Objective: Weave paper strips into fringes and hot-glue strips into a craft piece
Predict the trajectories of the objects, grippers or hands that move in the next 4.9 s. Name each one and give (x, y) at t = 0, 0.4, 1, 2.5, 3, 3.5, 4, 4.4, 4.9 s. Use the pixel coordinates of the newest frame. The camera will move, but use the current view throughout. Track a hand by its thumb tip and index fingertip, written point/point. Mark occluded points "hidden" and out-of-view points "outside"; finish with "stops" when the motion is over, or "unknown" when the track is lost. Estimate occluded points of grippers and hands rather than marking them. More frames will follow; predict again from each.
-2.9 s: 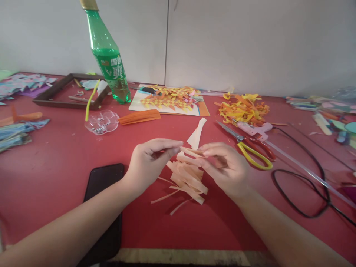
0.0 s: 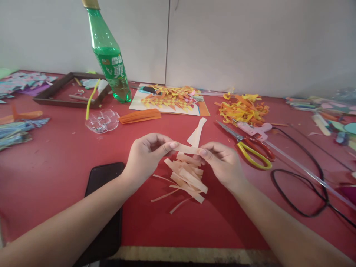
peach paper strip: hidden hidden (196, 136) (193, 172) (187, 161) (190, 154) (192, 151) (189, 148) (189, 148)
left hand: (177, 141)/(171, 147) (166, 130)/(160, 136) (163, 154)/(169, 154) (184, 154)/(183, 152) (196, 171)/(194, 157) (186, 156)/(183, 145) (183, 151)/(179, 143) (179, 148)/(175, 140) (179, 147)/(175, 141)
right hand: (198, 149)/(197, 155) (199, 149)/(199, 156) (199, 147)/(195, 139) (199, 172)/(185, 167) (194, 157)/(198, 163) (198, 152)/(205, 156) (198, 154)/(204, 149) (202, 149)/(208, 148) (205, 147)/(207, 148)

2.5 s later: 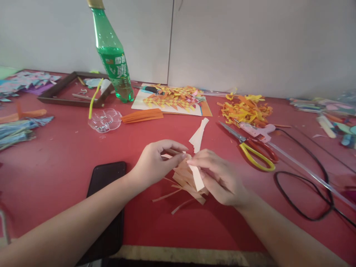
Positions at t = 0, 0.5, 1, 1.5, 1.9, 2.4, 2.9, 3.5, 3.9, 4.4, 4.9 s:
peach paper strip: (195, 172) (189, 162) (193, 154) (194, 151) (192, 148) (191, 148) (191, 155) hidden hidden hidden hidden
peach paper strip: hidden hidden hidden hidden hidden hidden (199, 135) (203, 153) (205, 147) (198, 165) (191, 158)
left hand: (186, 155)/(185, 152) (198, 171)/(197, 157) (189, 156)/(185, 145) (185, 151)/(181, 143) (182, 148)/(177, 140) (181, 148)/(177, 141) (180, 152)/(181, 145) (188, 160)/(186, 138) (183, 151)/(182, 151) (191, 161)/(190, 157) (192, 157)/(190, 150)
right hand: (202, 173)/(187, 167) (197, 158)/(201, 164) (201, 152)/(208, 156) (201, 155)/(207, 150) (204, 150)/(210, 149) (208, 148)/(209, 148) (197, 146)/(200, 138) (210, 150)/(210, 155) (220, 157)/(213, 140) (195, 177)/(195, 158) (202, 157)/(208, 159)

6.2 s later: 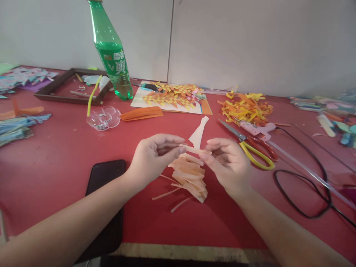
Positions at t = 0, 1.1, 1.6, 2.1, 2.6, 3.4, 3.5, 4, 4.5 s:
peach paper strip: (194, 150) (189, 154) (187, 179) stops
peach paper strip: hidden hidden (198, 134) (201, 151) (195, 160) (190, 151) stops
left hand: (187, 149)/(184, 144) (177, 147)/(179, 138) (188, 157)/(182, 166) (184, 153)/(187, 149) (183, 151)/(189, 148) (188, 150)/(191, 145) (190, 155)/(188, 147) (187, 152)/(181, 149) (187, 150)/(181, 139)
right hand: (201, 152)/(209, 145) (213, 138)/(212, 137) (199, 142)/(200, 141) (216, 152)/(212, 148) (205, 167)/(195, 161) (202, 158)/(205, 159) (201, 157)/(205, 156) (197, 157)/(202, 152) (200, 153)/(206, 151)

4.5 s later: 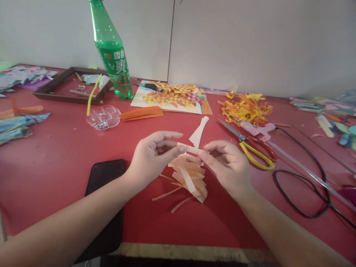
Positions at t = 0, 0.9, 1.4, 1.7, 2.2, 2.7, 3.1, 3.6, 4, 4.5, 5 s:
peach paper strip: (191, 149) (191, 146) (193, 171) hidden hidden hidden hidden hidden hidden hidden hidden
peach paper strip: hidden hidden (199, 132) (199, 133) (201, 148) (204, 145) (199, 146) (194, 157) (201, 157) stops
left hand: (187, 150)/(181, 139) (180, 140)/(174, 143) (185, 159)/(180, 169) (184, 154)/(180, 162) (188, 156)/(185, 136) (193, 151)/(186, 144) (190, 153)/(185, 147) (186, 158)/(191, 155) (191, 161)/(195, 150) (194, 162)/(196, 158) (191, 156)/(190, 155)
right hand: (200, 153)/(206, 151) (206, 144)/(203, 141) (198, 144)/(198, 141) (198, 145)/(197, 136) (211, 146)/(213, 139) (209, 146)/(215, 141) (207, 145)/(210, 143) (199, 163)/(198, 166) (199, 159)/(206, 162) (198, 158)/(205, 158) (200, 156)/(207, 154)

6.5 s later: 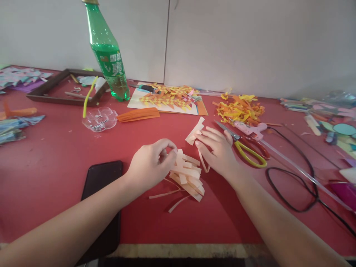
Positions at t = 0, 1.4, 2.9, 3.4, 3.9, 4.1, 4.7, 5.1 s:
peach paper strip: (195, 132) (190, 152) hidden hidden hidden hidden hidden hidden
peach paper strip: hidden hidden (196, 132) (186, 147) (182, 155) (186, 155) (183, 156) (187, 152)
left hand: (173, 152)/(174, 154) (184, 151)/(180, 140) (187, 162)/(187, 165) (188, 153)/(179, 141) (187, 158)/(185, 157) (190, 163)/(184, 151) (190, 161)/(184, 144) (186, 154)/(184, 139)
right hand: (198, 141)/(193, 137) (196, 156)/(197, 152) (203, 140)/(195, 136) (204, 163)/(192, 145) (195, 158)/(188, 154) (194, 156)/(195, 159) (196, 155)/(199, 159) (198, 154)/(197, 157)

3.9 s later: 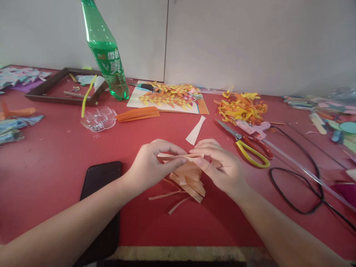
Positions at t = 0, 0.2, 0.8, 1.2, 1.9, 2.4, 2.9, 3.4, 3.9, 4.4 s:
peach paper strip: (182, 156) (187, 156) (183, 156) (187, 152) (192, 148) (189, 147) (193, 151) hidden hidden hidden
peach paper strip: hidden hidden hidden hidden hidden hidden hidden (196, 131) (183, 143) (182, 148)
left hand: (188, 159)/(185, 157) (191, 164)/(184, 151) (190, 161)/(184, 144) (186, 154)/(185, 139) (180, 145)/(172, 129) (177, 143)/(169, 134) (179, 146)/(173, 140) (181, 159)/(185, 158) (184, 152)/(174, 127) (186, 153)/(180, 155)
right hand: (195, 158)/(188, 155) (194, 156)/(196, 159) (197, 155)/(200, 160) (199, 155)/(198, 158) (203, 150)/(202, 152) (203, 149)/(203, 152) (206, 143)/(205, 151) (201, 141)/(193, 137) (207, 165)/(197, 150) (204, 162)/(200, 145)

